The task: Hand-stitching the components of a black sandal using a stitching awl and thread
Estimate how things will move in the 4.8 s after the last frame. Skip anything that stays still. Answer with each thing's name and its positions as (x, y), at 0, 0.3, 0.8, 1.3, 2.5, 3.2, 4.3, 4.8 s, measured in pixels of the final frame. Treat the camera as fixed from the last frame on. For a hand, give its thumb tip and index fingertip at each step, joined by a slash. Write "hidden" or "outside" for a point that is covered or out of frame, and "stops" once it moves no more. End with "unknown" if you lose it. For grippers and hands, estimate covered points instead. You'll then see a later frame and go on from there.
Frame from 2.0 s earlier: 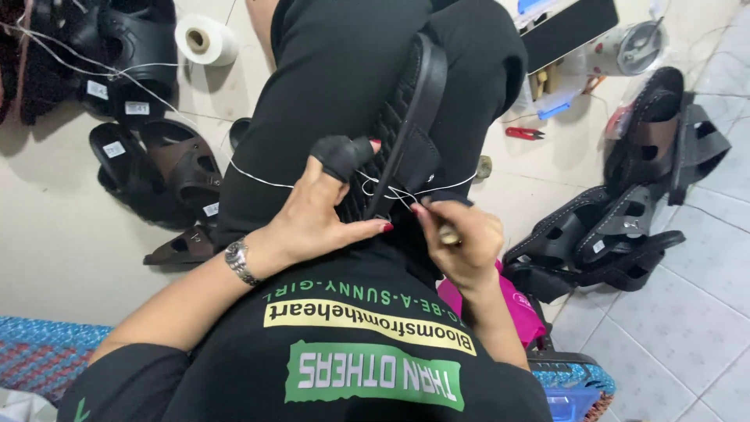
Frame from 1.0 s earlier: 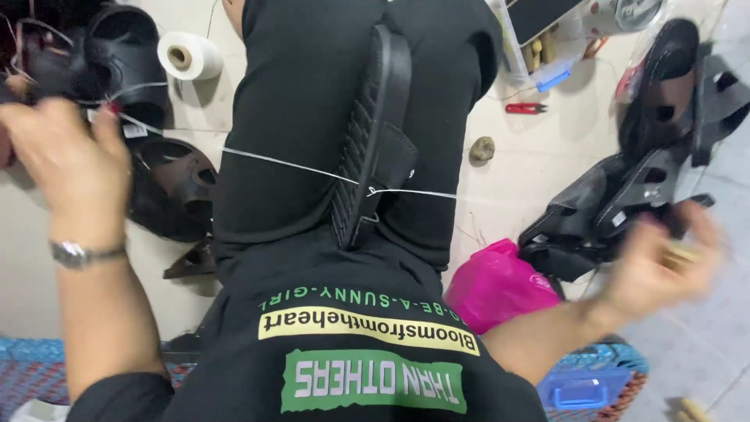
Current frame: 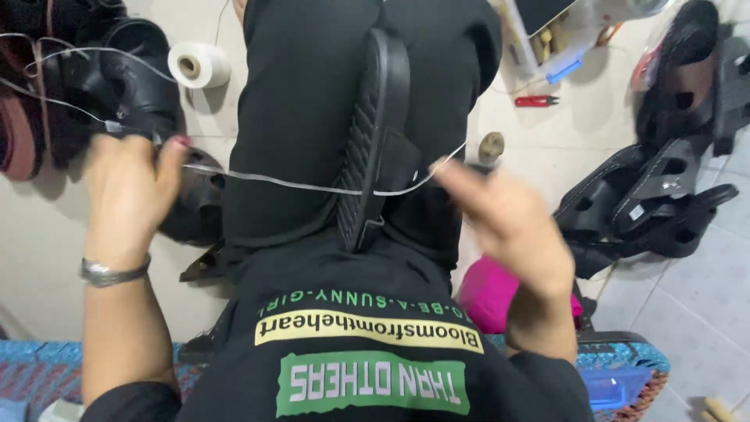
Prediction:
black sandal being stitched: (375, 141) (390, 144) (392, 138) (386, 141) (386, 131) (371, 133) (357, 183) (343, 167)
wooden-handled stitching awl: (475, 178) (433, 204) (398, 197) (397, 193) (431, 216) (441, 218) (378, 110) (539, 135)
white stitching thread: (373, 193) (377, 200) (377, 200) (374, 190) (410, 186) (376, 181) (283, 196) (415, 146)
left hand: (179, 144)/(148, 167) (345, 222)/(360, 106) (359, 225)/(370, 110) (342, 194)/(347, 171) (375, 232)/(352, 154) (330, 228)/(287, 223) (366, 239)/(340, 220) unknown
right hand: (466, 206)/(441, 169) (427, 214)/(394, 183) (398, 212)/(371, 182) (400, 200)/(393, 182) (429, 198)/(417, 182) (411, 210)/(408, 206) (362, 109)/(380, 100) (520, 115)/(524, 119)

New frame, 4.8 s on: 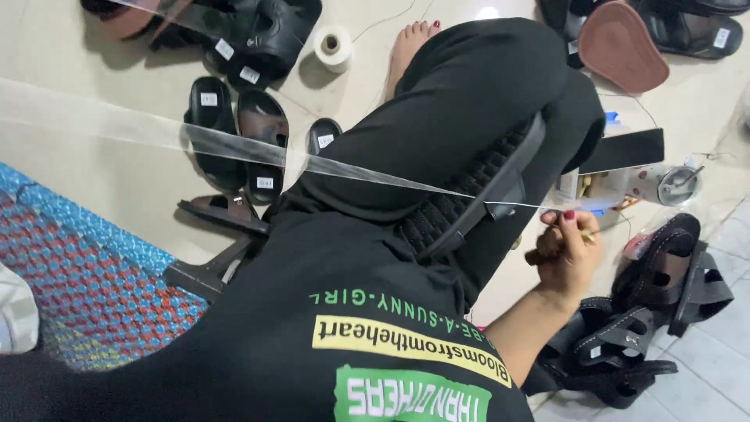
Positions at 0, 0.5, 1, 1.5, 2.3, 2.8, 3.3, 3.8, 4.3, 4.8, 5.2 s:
black sandal being stitched: (478, 190) (478, 190) (478, 176) (472, 170) (464, 168) (471, 169) (468, 175) (467, 187) (472, 179) stops
wooden-handled stitching awl: (582, 234) (503, 223) (509, 219) (493, 218) (492, 210) (491, 220) (498, 243) (509, 254) (491, 229) (725, 315) (509, 243)
white stitching thread: (469, 197) (456, 202) (440, 209) (440, 209) (438, 191) (443, 195) (455, 212) (463, 218) (470, 207) stops
right hand: (574, 213)/(575, 218) (492, 235)/(482, 195) (500, 235)/(480, 195) (487, 233)/(472, 192) (479, 220)/(479, 193) (496, 241)/(474, 207) (470, 229)/(473, 222) (494, 261)/(496, 253) (510, 244)/(504, 241) (693, 291)/(686, 290) (481, 239)/(502, 207)

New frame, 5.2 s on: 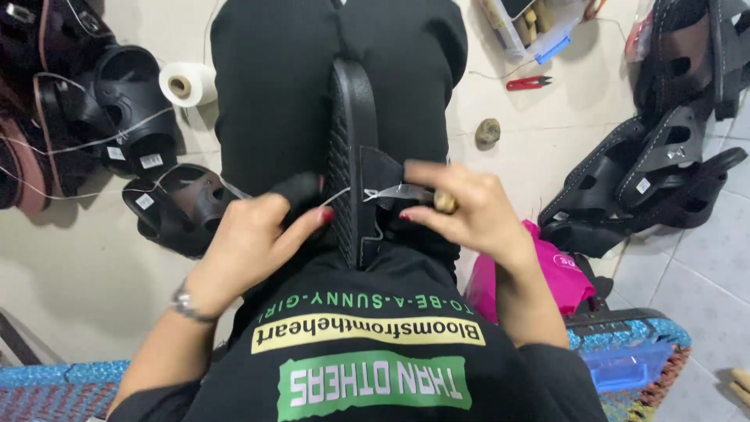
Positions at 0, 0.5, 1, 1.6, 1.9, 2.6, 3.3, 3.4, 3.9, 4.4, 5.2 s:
wooden-handled stitching awl: (443, 202) (476, 152) (429, 189) (421, 185) (400, 194) (386, 188) (443, 211) (431, 209) (394, 198) outside (524, 179)
white stitching thread: (368, 193) (379, 183) (357, 203) (357, 203) (357, 203) (344, 191) (376, 194) (372, 193) (352, 198) (368, 188) (386, 183)
left hand: (321, 222)/(317, 197) (339, 230)/(302, 251) (273, 192)/(212, 97) (361, 232)/(350, 117) (365, 236)/(353, 125) (331, 209)/(335, 185) (347, 230)/(302, 152) (356, 230)/(316, 150) (340, 226)/(333, 180) (207, 172)/(183, 169) (348, 195)/(322, 157)
right hand: (413, 213)/(413, 170) (442, 146)/(447, 159) (430, 208)/(392, 180) (425, 206)/(382, 180) (401, 213)/(379, 184) (390, 196)/(374, 181) (405, 218)/(403, 189) (395, 209)/(389, 199) (413, 208)/(431, 198) (743, 111)/(731, 118) (502, 198)/(492, 204)

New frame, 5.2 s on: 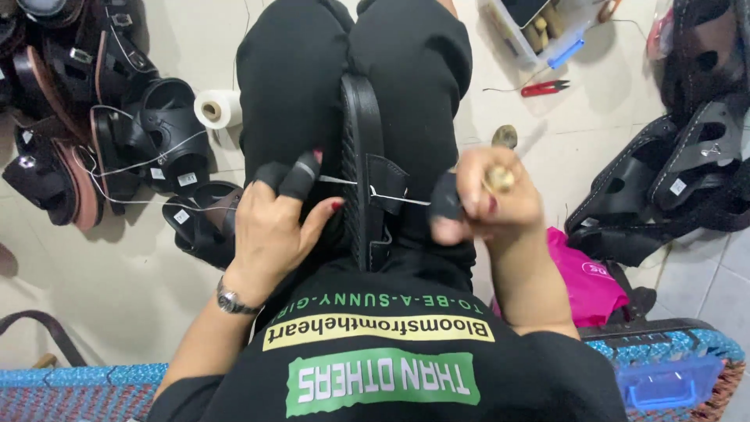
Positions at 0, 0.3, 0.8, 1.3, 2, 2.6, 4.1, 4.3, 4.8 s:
wooden-handled stitching awl: (500, 178) (482, 130) (435, 198) (419, 194) (408, 186) (403, 187) (420, 194) outside (476, 218)
white stitching thread: (373, 191) (375, 195) (363, 207) (363, 207) (355, 193) (356, 189) (363, 191) (355, 203) (372, 201)
left hand: (341, 205)/(315, 171) (317, 271)/(308, 282) (348, 237)/(334, 128) (361, 233)/(345, 126) (334, 213)/(338, 188) (346, 209)/(337, 189) (305, 202)/(289, 173) (179, 180)/(140, 174) (329, 265)/(351, 246)
right hand: (477, 198)/(473, 206) (453, 115)/(461, 117) (419, 208)/(379, 185) (401, 208)/(364, 175) (392, 194)/(380, 179) (382, 189)/(363, 173) (423, 164)/(414, 168) (738, 109)/(743, 115) (427, 223)/(424, 226)

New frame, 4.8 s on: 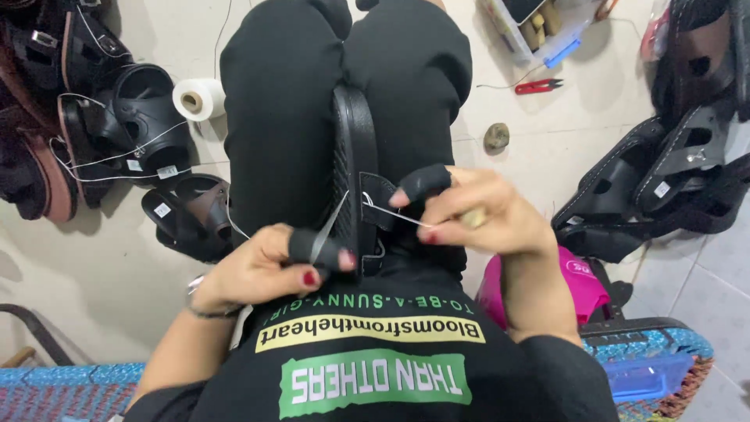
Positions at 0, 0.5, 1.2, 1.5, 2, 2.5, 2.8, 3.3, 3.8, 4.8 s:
wooden-handled stitching awl: (472, 217) (466, 119) (436, 186) (424, 193) (455, 187) (402, 177) (475, 199) (470, 197) (724, 136) (524, 138)
white stitching thread: (366, 199) (373, 185) (367, 195) (367, 195) (340, 196) (339, 182) (360, 186) (373, 183) (359, 183) (375, 180)
left hand: (320, 266)/(343, 245) (310, 267)/(286, 283) (356, 224)/(347, 119) (369, 227)/(356, 126) (296, 230)/(293, 217) (354, 207)/(326, 192) (337, 213)/(305, 161) (321, 214)/(303, 168) (164, 170)/(129, 166) (181, 173)/(179, 199)
right hand: (424, 224)/(420, 226) (432, 113)/(442, 107) (421, 202)/(379, 172) (419, 212)/(375, 180) (515, 121)/(517, 109) (406, 189)/(370, 161) (473, 222)/(451, 193) (449, 188)/(435, 176) (675, 117)/(716, 72) (490, 131)/(484, 91)

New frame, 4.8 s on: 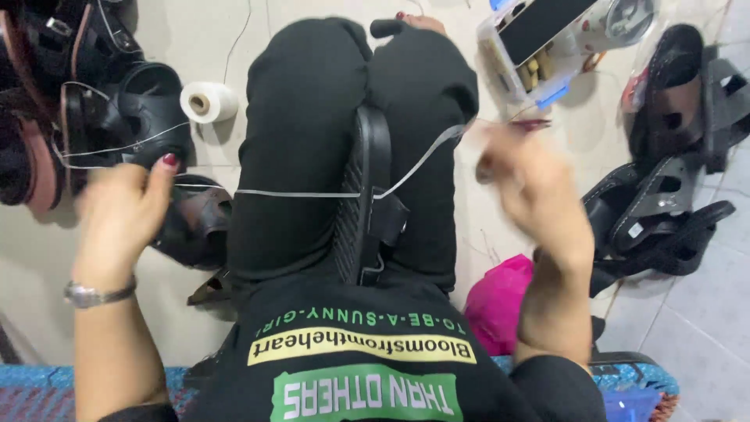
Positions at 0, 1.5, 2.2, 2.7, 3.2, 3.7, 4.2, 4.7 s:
black sandal being stitched: (367, 197) (381, 192) (367, 190) (374, 190) (376, 196) (376, 196) (376, 196) (375, 180)
wooden-handled stitching awl: (516, 170) (424, 202) (426, 186) (439, 196) (413, 214) (466, 196) (467, 149) (388, 134)
white stitching thread: (373, 196) (367, 197) (363, 190) (371, 191) (374, 197) (388, 189) (379, 178) (287, 244)
left hand: (178, 172)/(172, 198) (376, 222)/(351, 188) (353, 237)/(317, 161) (358, 232)/(328, 163) (333, 221)/(322, 191) (345, 222)/(327, 200) (350, 232)/(314, 244) (391, 256)/(355, 219)
right hand: (485, 161)/(483, 124) (424, 214)/(392, 186) (398, 200)/(397, 172) (394, 204)/(402, 170) (431, 202)/(409, 192) (448, 201)/(438, 155) (437, 150)/(435, 155) (369, 139)/(385, 68)

